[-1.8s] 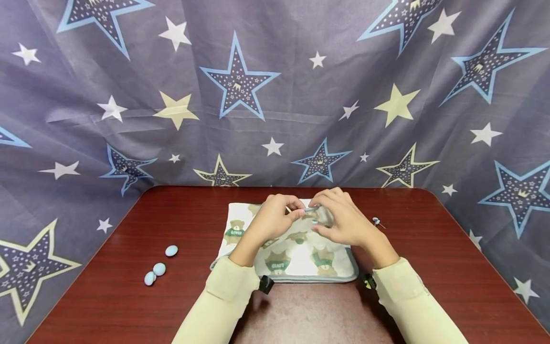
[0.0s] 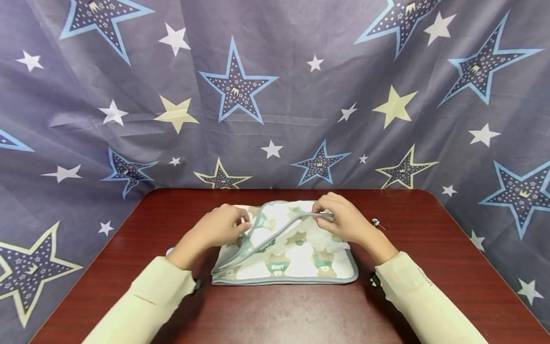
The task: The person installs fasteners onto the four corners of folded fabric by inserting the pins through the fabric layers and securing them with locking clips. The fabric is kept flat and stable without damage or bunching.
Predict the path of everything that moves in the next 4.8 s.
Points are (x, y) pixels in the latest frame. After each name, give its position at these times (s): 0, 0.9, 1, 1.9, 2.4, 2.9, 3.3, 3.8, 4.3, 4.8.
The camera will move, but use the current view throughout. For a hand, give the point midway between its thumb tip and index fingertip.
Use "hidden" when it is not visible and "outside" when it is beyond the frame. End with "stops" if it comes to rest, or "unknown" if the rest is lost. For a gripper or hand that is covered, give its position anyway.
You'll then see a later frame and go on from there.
light blue oval locking clip: (169, 251) (173, 252) (172, 251) (231, 205) (273, 200) (295, 201) (299, 204) (301, 207) stops
left hand: (244, 226) (174, 254) (172, 254) (231, 206) (271, 200) (289, 199) (294, 202) stops

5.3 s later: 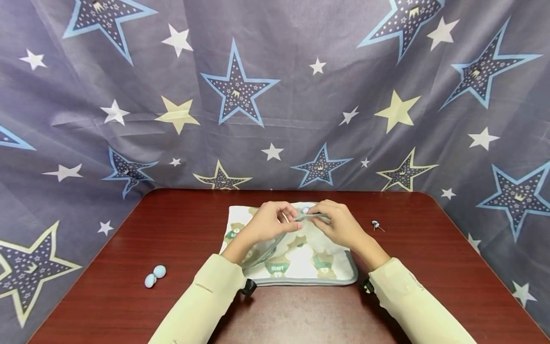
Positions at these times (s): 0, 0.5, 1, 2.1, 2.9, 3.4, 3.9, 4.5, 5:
small blue-headed pin: (374, 222) (374, 222) hidden hidden (363, 222) (357, 212) (353, 212) (333, 218) (321, 225)
left hand: (292, 220) (278, 202) (255, 212) (287, 251) (290, 271) (297, 270) (299, 261) (296, 225) (293, 210)
right hand: (302, 216) (314, 209) (339, 207) (361, 221) (354, 217) (346, 213) (338, 216) (321, 220) (310, 228)

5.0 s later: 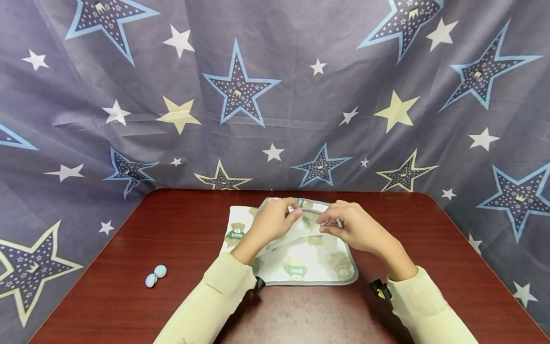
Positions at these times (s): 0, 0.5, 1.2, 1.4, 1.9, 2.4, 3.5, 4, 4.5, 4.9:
left hand: (294, 210) (297, 205) (303, 211) (304, 212) (306, 214) (305, 212) (289, 220) (225, 240) (172, 260) (164, 265)
right hand: (311, 229) (308, 231) (308, 230) (307, 228) (306, 219) (312, 210) (310, 220) stops

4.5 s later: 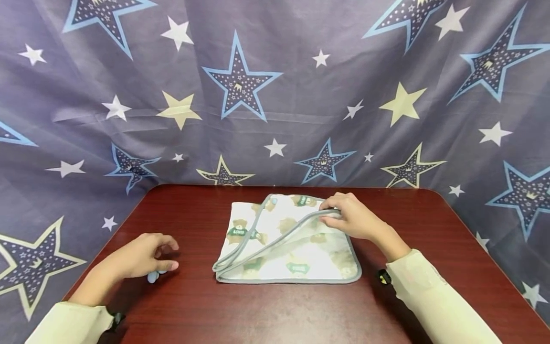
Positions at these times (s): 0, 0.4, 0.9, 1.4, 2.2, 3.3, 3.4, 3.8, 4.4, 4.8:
light blue oval locking clip: (162, 269) (166, 262) (170, 254) (179, 234) (232, 206) (309, 197) (311, 199) stops
left hand: (174, 257) (166, 261) (169, 256) (181, 236) (233, 207) (302, 193) (303, 195) stops

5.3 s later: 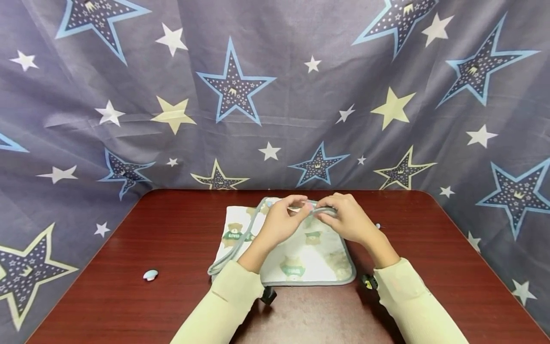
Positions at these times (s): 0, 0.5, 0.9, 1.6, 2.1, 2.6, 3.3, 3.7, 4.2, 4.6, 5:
folded bear-print fabric: (288, 246) (287, 244) (286, 242) (285, 241) (285, 241) (283, 241) (283, 237) (281, 227) (277, 225) (275, 225) (273, 225)
small blue-headed pin: (378, 226) hidden hidden hidden hidden hidden hidden (339, 219) (321, 237) (315, 235) hidden
left hand: (303, 205) (290, 202) (259, 205) (276, 218) (292, 269) (294, 280) (300, 269) (304, 243) (299, 224) stops
right hand: (307, 212) (317, 209) (329, 204) (336, 212) (351, 220) (365, 228) (359, 223) (333, 219) (313, 239) (308, 235) (306, 229)

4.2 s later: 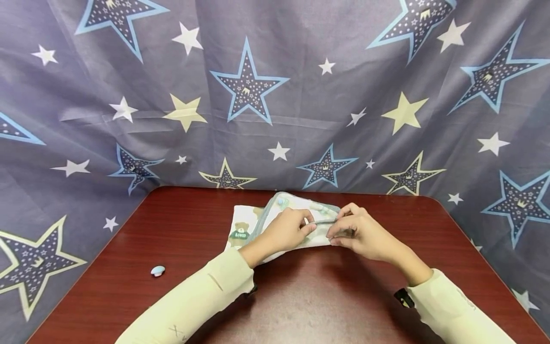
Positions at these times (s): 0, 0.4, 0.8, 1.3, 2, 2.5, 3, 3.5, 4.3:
folded bear-print fabric: (286, 226) (284, 225) (282, 225) (281, 225) (281, 225) (279, 229) (275, 233) stops
left hand: (308, 225) (308, 222) (309, 223) (308, 220) (310, 223) (305, 228) (253, 237) (186, 255) (164, 265)
right hand: (323, 240) (317, 237) (315, 230) (312, 222) (312, 222) (315, 226) stops

